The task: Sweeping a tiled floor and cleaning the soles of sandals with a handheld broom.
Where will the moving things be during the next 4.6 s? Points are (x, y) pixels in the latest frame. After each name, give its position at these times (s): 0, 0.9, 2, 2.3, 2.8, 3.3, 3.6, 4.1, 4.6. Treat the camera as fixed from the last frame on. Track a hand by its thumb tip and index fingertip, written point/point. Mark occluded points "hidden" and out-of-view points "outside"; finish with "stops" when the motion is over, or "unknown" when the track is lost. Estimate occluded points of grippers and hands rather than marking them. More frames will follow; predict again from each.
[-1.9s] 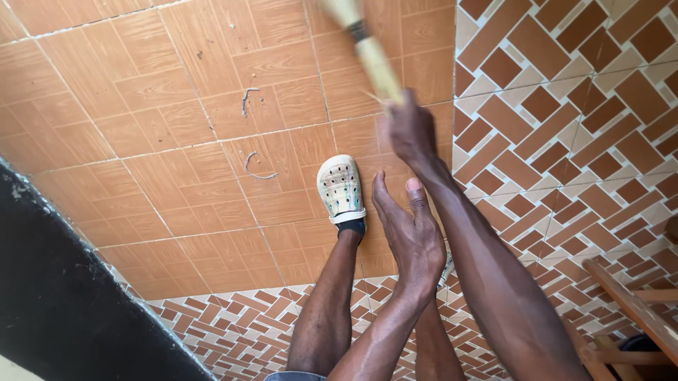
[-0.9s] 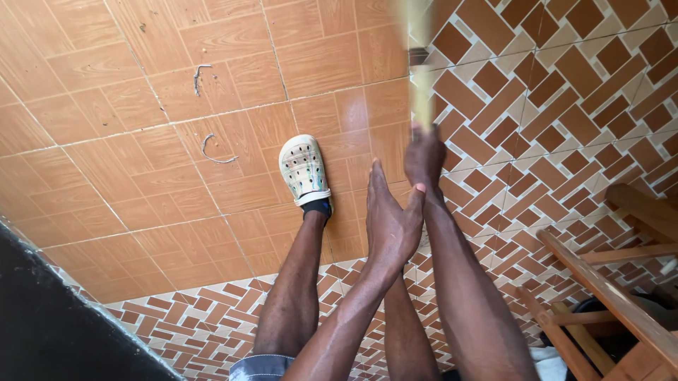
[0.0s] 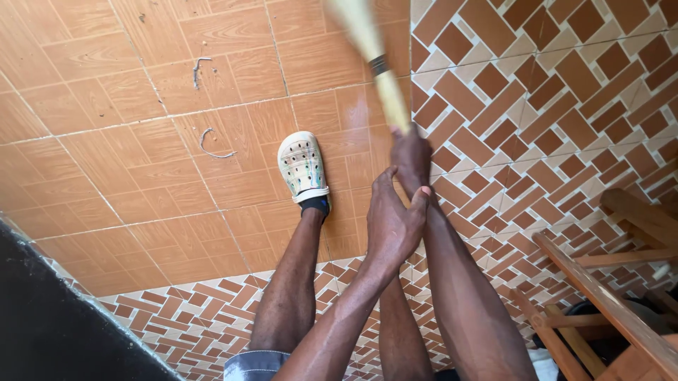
straw hand broom with black band: (397, 114) (434, 103) (494, 87) (442, 98) (525, 30) (500, 31) (445, 47) (363, 92) (386, 126)
left hand: (427, 189)/(389, 168) (418, 192)/(387, 173) (413, 183)/(377, 162) (399, 179)/(366, 161) (407, 180)/(378, 167) (410, 175)/(385, 168) (403, 172)/(381, 167) (380, 166)/(361, 159) (392, 175)/(373, 165)
right hand: (395, 126)/(405, 134) (434, 115)/(439, 120) (485, 92)/(477, 100) (443, 109)/(453, 111) (517, 41)/(529, 48) (497, 48)/(518, 43) (436, 57)/(450, 64) (365, 105)/(378, 110) (390, 142)/(392, 149)

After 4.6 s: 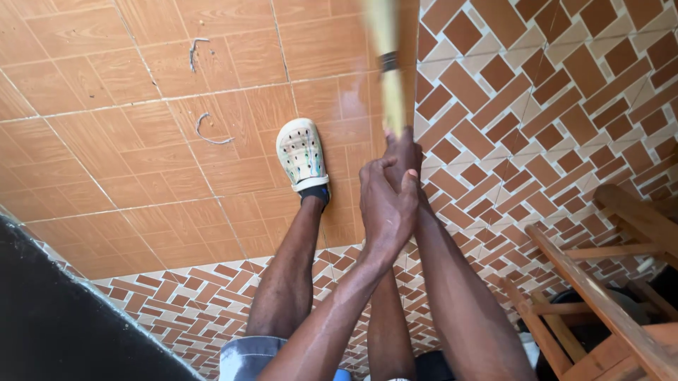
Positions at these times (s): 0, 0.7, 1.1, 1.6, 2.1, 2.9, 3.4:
straw hand broom with black band: (395, 116) (384, 165) (365, 161) (376, 116) (393, 188) (279, 199) (279, 135)
left hand: (411, 173)/(390, 161) (391, 208)/(376, 197) (333, 205)/(323, 202) (305, 214)/(297, 210) (216, 208)/(218, 209) (192, 240)/(186, 232) (180, 225)/(169, 211)
right hand: (399, 134)/(400, 141) (385, 176)/(394, 179) (365, 171)/(377, 174) (361, 133)/(367, 140) (380, 195)/(382, 201) (268, 204)/(272, 208) (269, 136)/(276, 138)

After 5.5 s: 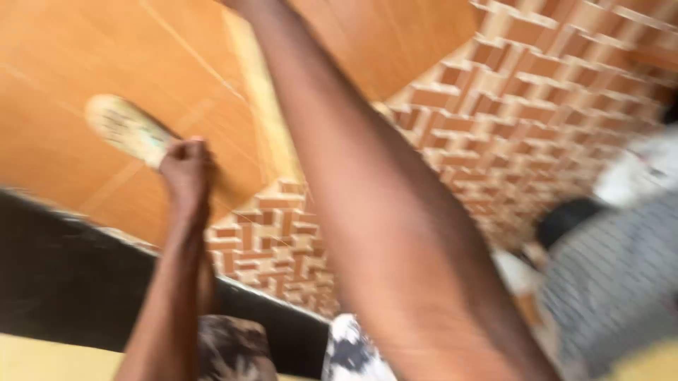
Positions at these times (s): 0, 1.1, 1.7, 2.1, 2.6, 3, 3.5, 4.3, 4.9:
straw hand broom with black band: (244, 42) (313, 151) (281, 184) (334, 153) (326, 64) (269, 77) (234, 88) (137, 89) (85, 104)
left hand: (198, 140)/(205, 146) (242, 152)/(233, 153) (183, 176)/(178, 179) (181, 178)/(178, 179) (190, 176)/(191, 180) (191, 164)/(195, 167) (244, 157)/(249, 161) (104, 169)/(111, 173) (121, 181)/(132, 184)
right hand: outside (306, 165)/(311, 167) (277, 193)/(280, 202) (336, 159)/(355, 145) (336, 75)/(363, 60) (267, 85)/(299, 82) (235, 89)/(263, 80) (145, 105)/(175, 101) (90, 117)/(128, 113)

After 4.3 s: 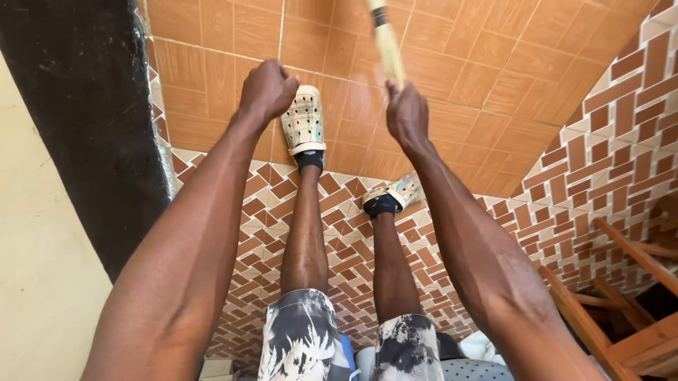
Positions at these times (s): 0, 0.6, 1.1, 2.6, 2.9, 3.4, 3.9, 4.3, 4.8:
straw hand broom with black band: (393, 70) (355, 38) outside (390, 113) outside outside outside (426, 51) (467, 84)
left hand: (298, 79)/(286, 83) (293, 98)/(287, 105) (269, 62)/(264, 74) (369, 125)/(368, 122) (374, 51)/(349, 49) outside (421, 16)/(375, 11) (448, 77)/(410, 65) (458, 107)/(429, 101)
right hand: (390, 84)/(398, 98) (353, 50)/(364, 71) outside/(311, 1) (389, 116)/(381, 143) outside/(345, 23) (324, 33)/outside outside/(418, 1) (423, 63)/(421, 80) (468, 93)/(478, 105)

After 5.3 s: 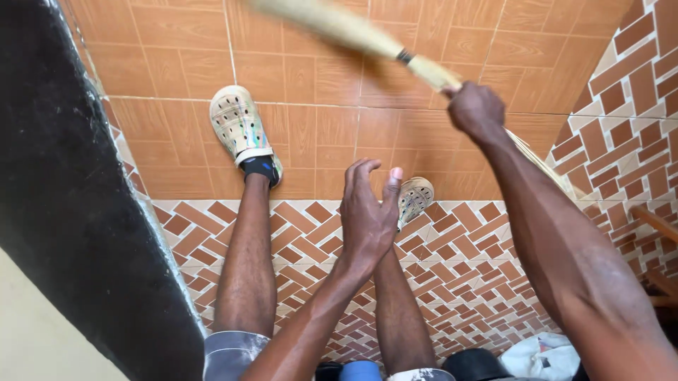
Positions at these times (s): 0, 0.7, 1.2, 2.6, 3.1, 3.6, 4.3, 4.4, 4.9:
straw hand broom with black band: (443, 80) (505, 38) (509, 46) (385, 55) (319, 46) (286, 76) (346, 33) (338, 77) (375, 83)
left hand: (398, 172)/(377, 164) (406, 180)/(385, 173) (405, 178)/(380, 170) (355, 161)/(321, 154) (310, 150)/(269, 145) (306, 150)/(281, 147) (323, 155)/(302, 150) (326, 155)/(305, 150) (332, 159)/(308, 153)
right hand: (447, 88)/(462, 97) (498, 56)/(510, 80) (507, 55)/(517, 69) (379, 74)/(388, 102) (318, 56)/(324, 90) (303, 75)/(311, 101) (352, 39)/(360, 73) (344, 72)/(364, 99) (382, 87)/(389, 117)

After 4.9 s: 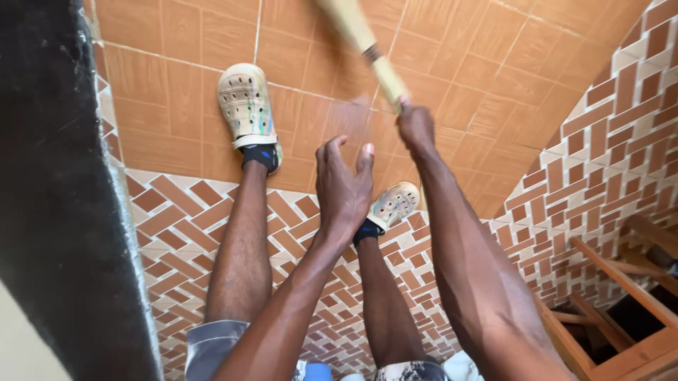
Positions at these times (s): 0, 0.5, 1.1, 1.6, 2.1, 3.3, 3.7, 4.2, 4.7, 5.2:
straw hand broom with black band: (394, 91) (419, 50) (399, 35) (402, 73) (473, 125) (384, 192) (420, 192) (364, 177) (387, 169) (426, 176)
left hand: (369, 147)/(340, 138) (380, 151)/(353, 143) (379, 168)/(357, 162) (382, 171)/(361, 165) (380, 171)/(359, 163) (379, 171)/(359, 165) (382, 172)/(362, 166) (387, 170)/(367, 164) (383, 169)/(362, 166) (380, 172)/(360, 170)
right hand: (401, 97)/(399, 125) (422, 51)/(411, 83) (398, 31)/(404, 59) (407, 83)/(424, 87) (478, 134)/(487, 146) (379, 193)/(366, 198) (421, 197)/(404, 192) (365, 182)/(348, 189) (392, 177)/(374, 184) (424, 182)/(408, 189)

